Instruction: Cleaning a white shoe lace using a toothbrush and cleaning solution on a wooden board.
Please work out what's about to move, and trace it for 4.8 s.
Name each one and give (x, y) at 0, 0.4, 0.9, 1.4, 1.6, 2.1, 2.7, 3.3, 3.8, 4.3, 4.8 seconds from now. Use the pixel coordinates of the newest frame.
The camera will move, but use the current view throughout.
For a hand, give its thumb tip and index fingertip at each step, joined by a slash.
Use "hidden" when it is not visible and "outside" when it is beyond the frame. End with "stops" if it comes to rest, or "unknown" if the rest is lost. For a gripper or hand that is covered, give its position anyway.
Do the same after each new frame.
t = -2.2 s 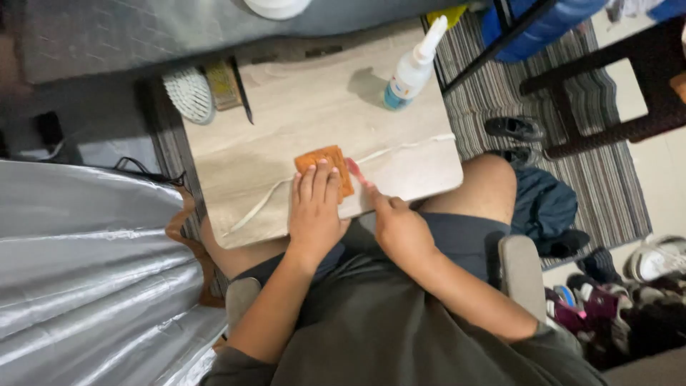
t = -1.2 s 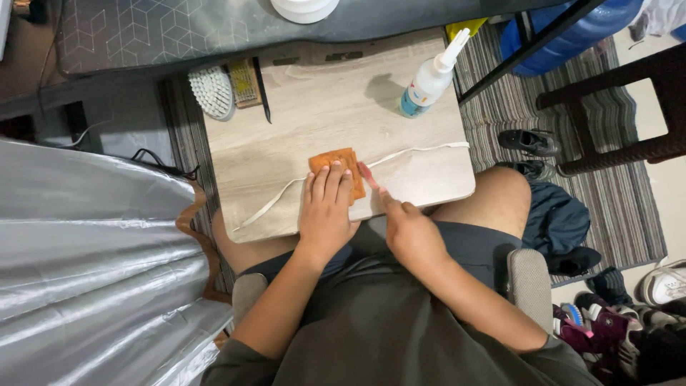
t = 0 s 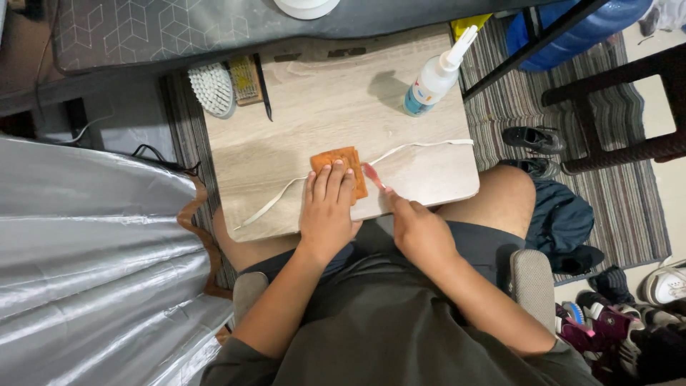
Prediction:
red toothbrush: (381, 186) (400, 175) (409, 162) (414, 160) (384, 173) (410, 157) (401, 165) (393, 170) (411, 160) (412, 160) (395, 174)
right hand: (399, 215)/(391, 196) (413, 203)/(407, 182) (420, 191)/(418, 173) (429, 188)/(423, 170) (402, 205)/(395, 186) (426, 188)/(420, 168) (413, 202)/(408, 175) (408, 203)/(404, 180) (429, 198)/(418, 177) (427, 192)/(422, 171) (405, 197)/(404, 186)

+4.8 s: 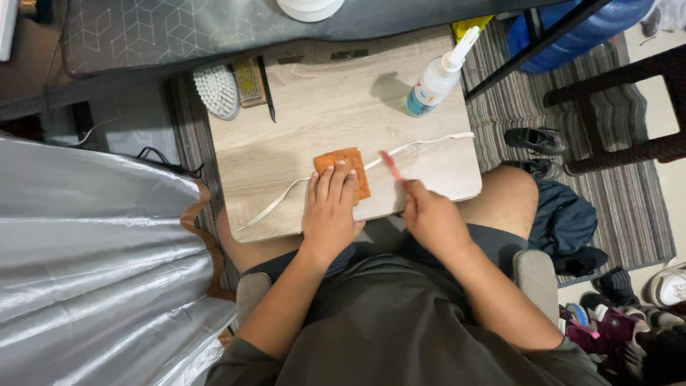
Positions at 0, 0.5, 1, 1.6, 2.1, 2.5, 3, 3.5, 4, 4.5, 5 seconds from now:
red toothbrush: (398, 176) (387, 179) (382, 184) (379, 183) (384, 177) (413, 160) (395, 172) (377, 181) (391, 169) (404, 160) (410, 158)
right hand: (408, 198)/(407, 188) (399, 202)/(394, 190) (394, 206)/(390, 193) (390, 203)/(389, 191) (396, 201)/(398, 192) (424, 181)/(425, 167) (406, 192)/(404, 179) (389, 201)/(387, 191) (404, 196)/(404, 185) (415, 183)/(415, 175) (418, 181)/(421, 173)

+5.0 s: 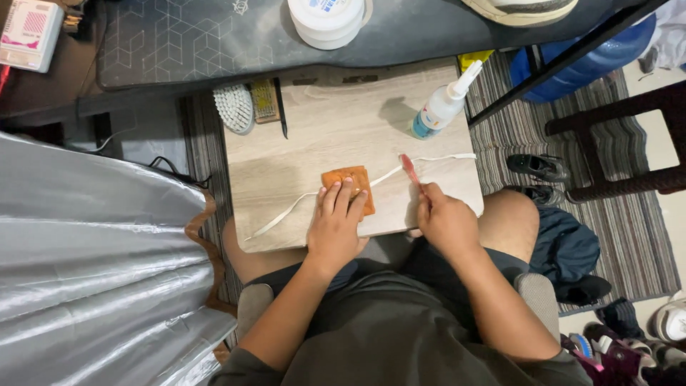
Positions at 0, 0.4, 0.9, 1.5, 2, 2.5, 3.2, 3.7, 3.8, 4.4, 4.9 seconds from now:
red toothbrush: (415, 179) (390, 193) (386, 203) (385, 202) (389, 196) (407, 184) (397, 189) (412, 179) (400, 188) (402, 185) (414, 177)
right hand: (423, 201)/(425, 194) (401, 215)/(401, 208) (396, 226)/(399, 220) (397, 223)/(397, 216) (401, 221)/(404, 213) (415, 205)/(420, 202) (408, 213)/(412, 208) (420, 200)/(423, 195) (409, 209)/(413, 205) (409, 207)/(413, 205) (422, 197)/(425, 191)

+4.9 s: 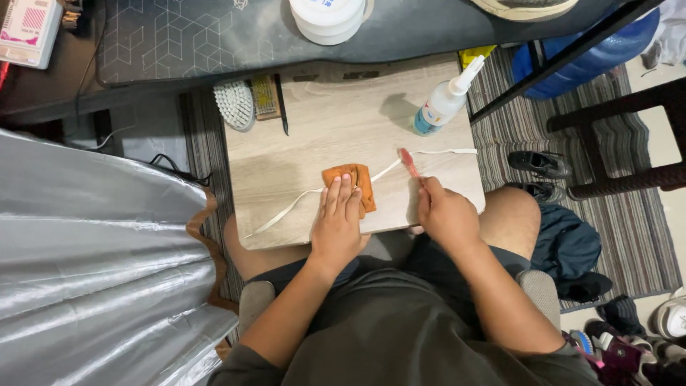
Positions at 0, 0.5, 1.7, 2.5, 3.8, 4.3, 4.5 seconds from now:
red toothbrush: (415, 174) (403, 179) (391, 187) (415, 171) (411, 169) (400, 179) (413, 169)
right hand: (423, 194)/(426, 187) (411, 199)/(414, 192) (401, 207)/(403, 199) (421, 191)/(425, 186) (418, 189)/(422, 183) (409, 200)/(413, 195) (419, 189)/(422, 182)

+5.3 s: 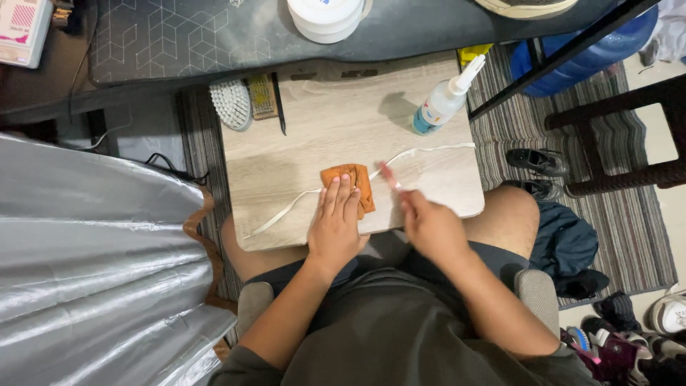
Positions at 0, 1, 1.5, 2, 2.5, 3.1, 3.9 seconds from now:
red toothbrush: (397, 187) (408, 175) (398, 179) (386, 189) (389, 185) (399, 181) (357, 138)
white shoelace: (372, 176) (372, 177) (372, 176) (379, 171) (372, 177) (372, 176) (319, 192)
right hand: (404, 208)/(407, 203) (415, 196)/(418, 190) (406, 199)/(409, 195) (395, 211)/(400, 204) (399, 209)/(403, 204) (404, 206)/(410, 201) (374, 160)/(366, 137)

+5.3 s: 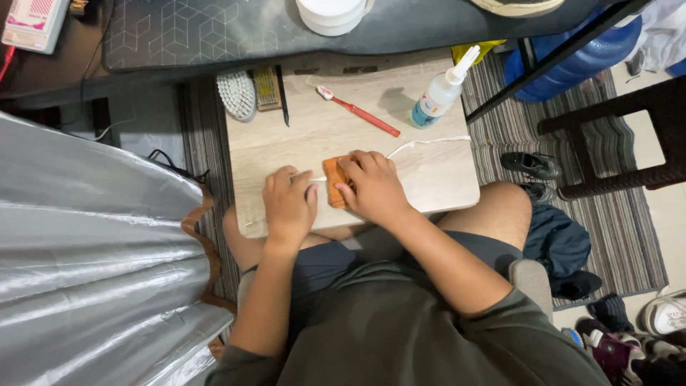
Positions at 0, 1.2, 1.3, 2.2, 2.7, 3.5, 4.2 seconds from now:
orange cloth: (337, 181) (324, 178) (327, 177) (415, 151) (367, 164) (373, 160) (431, 177)
white shoelace: (320, 179) (368, 174) (369, 171) (356, 174) (340, 177) (346, 178) (359, 172)
left hand: (314, 189)/(310, 176) (315, 186)/(304, 191) (310, 186)/(301, 191) (311, 189)/(300, 194) (314, 187)/(302, 194) (313, 187)/(302, 198) (314, 192)/(302, 201)
right hand: (339, 187)/(341, 164) (332, 196)/(326, 179) (332, 195)/(329, 179) (414, 166)/(415, 153) (373, 184)/(362, 170) (378, 172)/(377, 166) (442, 162)/(433, 158)

